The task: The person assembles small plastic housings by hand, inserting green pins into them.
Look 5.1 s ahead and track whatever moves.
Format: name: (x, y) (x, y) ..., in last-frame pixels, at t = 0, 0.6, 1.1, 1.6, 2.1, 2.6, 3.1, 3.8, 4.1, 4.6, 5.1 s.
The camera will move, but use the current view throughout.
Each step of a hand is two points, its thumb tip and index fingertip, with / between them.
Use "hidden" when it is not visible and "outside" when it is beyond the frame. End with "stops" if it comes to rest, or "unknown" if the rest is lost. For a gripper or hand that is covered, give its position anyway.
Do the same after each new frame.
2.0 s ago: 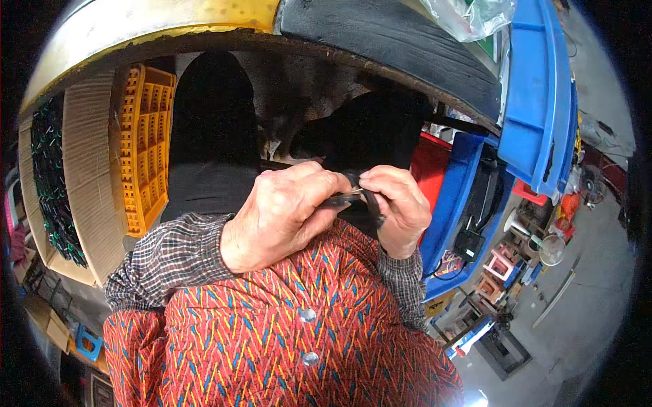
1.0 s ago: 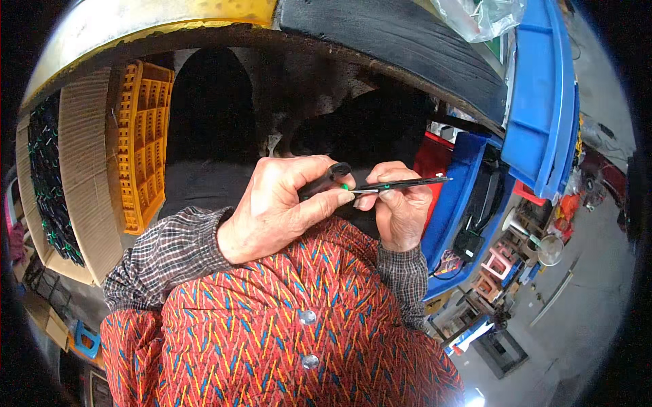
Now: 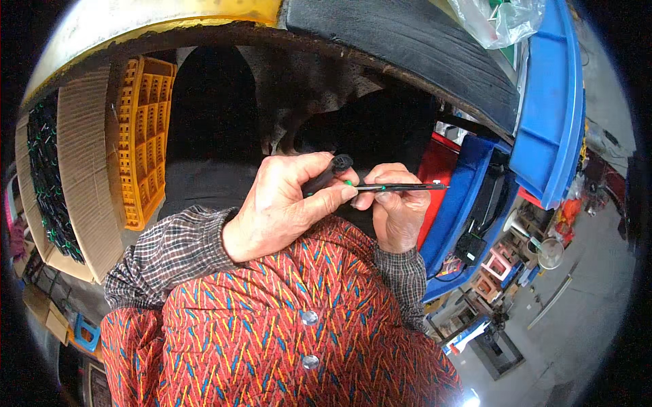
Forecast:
black two-legged plastic assembly with green pin: (365, 186) (363, 185) (362, 184) (360, 180) (359, 182) (360, 186) (360, 183) (360, 183) (365, 186) (362, 183) (352, 172)
left hand: (347, 194)/(347, 184) (348, 187)/(351, 180) (348, 184)/(348, 183) (342, 180)/(344, 177) (344, 187)/(341, 178) (343, 190)/(343, 176) (343, 194)/(347, 179) (335, 195)/(348, 178) (336, 198)/(353, 186) (339, 194)/(351, 184) (338, 181)/(344, 166)
right hand: (376, 196)/(378, 182) (372, 193)/(378, 179) (363, 194)/(377, 177) (361, 188)/(373, 175) (363, 187)/(371, 176) (364, 193)/(373, 179) (364, 188)/(367, 177) (376, 179)/(363, 179) (372, 178)/(361, 183) (378, 174)/(369, 164) (380, 175)/(364, 167)

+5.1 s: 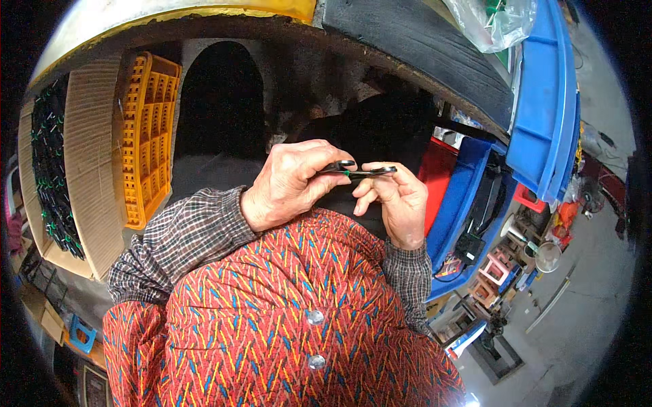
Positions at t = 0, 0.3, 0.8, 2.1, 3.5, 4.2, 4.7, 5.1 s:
black two-legged plastic assembly with green pin: (354, 172) (357, 170) (358, 167) (351, 150) (339, 150) (338, 153) (329, 162) (326, 166)
left hand: (341, 180)/(347, 165) (344, 178)/(347, 164) (349, 168)/(351, 155) (354, 152)/(363, 112) (335, 124)/(351, 117) (333, 121)/(351, 118) (327, 107)/(334, 131) (329, 106)/(326, 141)
right hand: (382, 175)/(366, 168) (374, 171)/(364, 172) (373, 165)/(364, 167) (310, 194)/(387, 126) (314, 186)/(356, 132) (310, 191)/(352, 136) (312, 187)/(336, 157) (312, 187)/(332, 172)

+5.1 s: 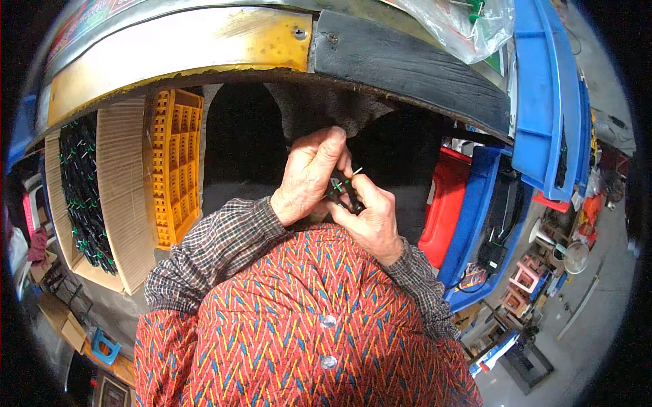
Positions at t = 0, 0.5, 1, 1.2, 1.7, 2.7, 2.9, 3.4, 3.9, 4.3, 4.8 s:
black two-legged plastic assembly with green pin: (341, 186) (351, 180) (345, 185) (343, 185) (333, 184) (330, 181) (329, 180) (329, 180) (327, 181) (326, 179) (317, 178)
left hand: (337, 133)/(339, 164) (337, 155)/(341, 150) (338, 178)/(341, 159) (337, 173)/(341, 158) (331, 160)/(333, 160) (331, 159)/(334, 156) (330, 159)/(333, 155) (332, 159)/(334, 157) (327, 157)/(329, 158) (325, 152)/(326, 157) (315, 151)/(316, 156)
right hand: (330, 206)/(348, 191) (352, 191)/(352, 195) (345, 198)/(339, 198) (341, 201)/(336, 197) (340, 196)/(334, 190) (328, 187)/(325, 177) (326, 188)/(325, 183) (326, 190)/(324, 180) (326, 197)/(328, 175) (327, 196)/(329, 176) (325, 191)/(326, 175)

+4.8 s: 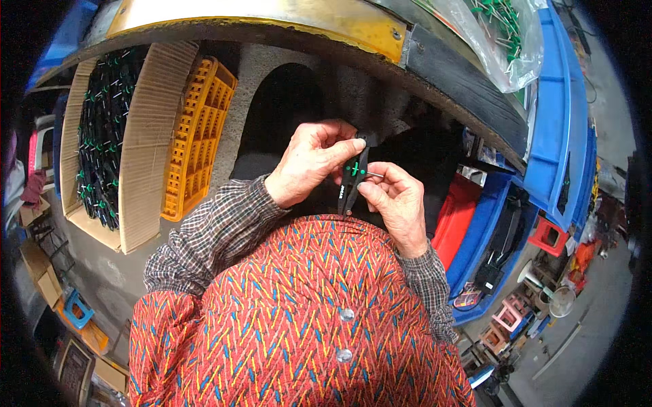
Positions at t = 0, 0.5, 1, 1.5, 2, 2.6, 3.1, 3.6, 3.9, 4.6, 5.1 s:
black two-legged plastic assembly with green pin: (356, 171) (354, 171) (352, 173) (318, 151) (131, 121) (96, 89) hidden hidden hidden hidden hidden
left hand: (361, 145)/(358, 150) (362, 149)/(360, 151) (358, 146)/(357, 147) (320, 119)/(322, 124) (122, 106)/(124, 103) (93, 79)/(93, 79) (111, 74)/(107, 69) (61, 100)/(57, 90) unknown
right hand: (361, 185)/(361, 171) (352, 179)/(352, 167) (349, 186)/(353, 167) (370, 175)/(367, 168) (361, 167)/(359, 165) (358, 167)/(356, 165) (356, 167)/(355, 165) (346, 162)/(344, 161) (340, 159)/(340, 158) (346, 158)/(345, 156) (451, 127)/(454, 120)

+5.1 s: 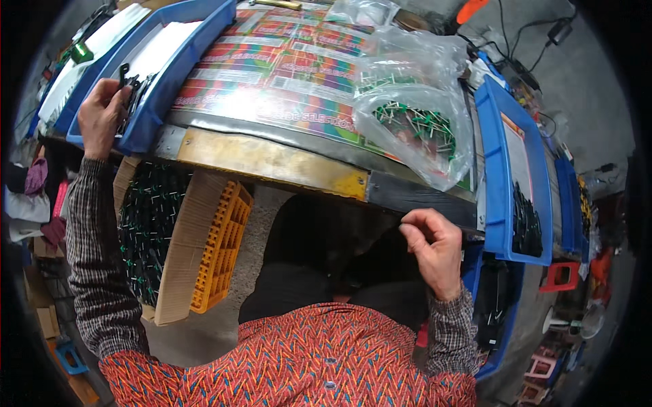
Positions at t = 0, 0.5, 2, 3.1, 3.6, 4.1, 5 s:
black plastic housing leg: (123, 77) (140, 106) (336, 247) (334, 253) (335, 255) (333, 261) (301, 269)
metal pin with green wheel: hidden hidden (369, 262) (363, 263) (363, 265) (360, 273) (335, 285)
left hand: (129, 91)/(124, 91) (155, 114)/(156, 101) (343, 256)/(340, 257) (341, 260)/(339, 262) (343, 262)/(338, 266) (341, 268)/(339, 270) (299, 275)/(303, 264)
right hand: (405, 228)/(408, 223) (424, 143)/(432, 139) (379, 266)/(383, 261) (378, 265)/(377, 267) (374, 266)/(376, 270) (355, 280)/(359, 269) (331, 293)/(337, 283)

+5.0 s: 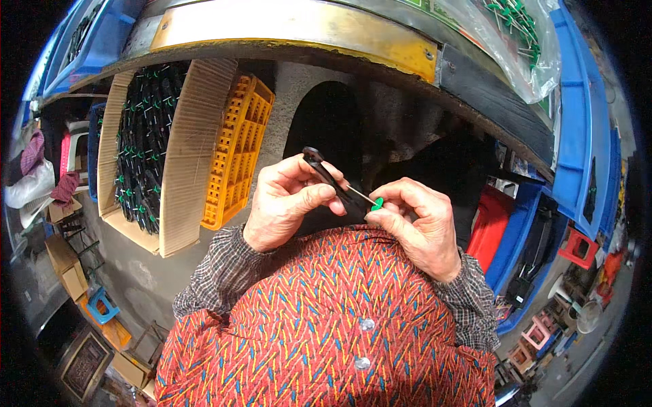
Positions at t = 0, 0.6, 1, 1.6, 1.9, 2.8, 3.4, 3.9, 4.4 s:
black plastic housing leg: (331, 180) (314, 183) (311, 184) (307, 187) (305, 187) (322, 189) (339, 194) (342, 188) (348, 186)
metal pin with green wheel: (377, 205) (354, 205) (346, 202) (341, 206) (341, 206) (350, 206) (357, 209) (363, 204) (367, 198)
left hand: (328, 190)/(334, 173) (312, 193)/(323, 181) (312, 194)/(320, 181) (309, 196)/(316, 184) (307, 197)/(315, 186) (318, 198)/(324, 189) (331, 205)/(330, 194) (335, 206)/(333, 195) (339, 201)/(336, 190)
right hand: (370, 216)/(379, 203) (349, 216)/(357, 201) (342, 214)/(347, 196) (336, 216)/(345, 203) (335, 216)/(343, 201) (345, 219)/(358, 207) (361, 207)/(360, 199) (353, 215)/(370, 205) (357, 210)/(368, 189)

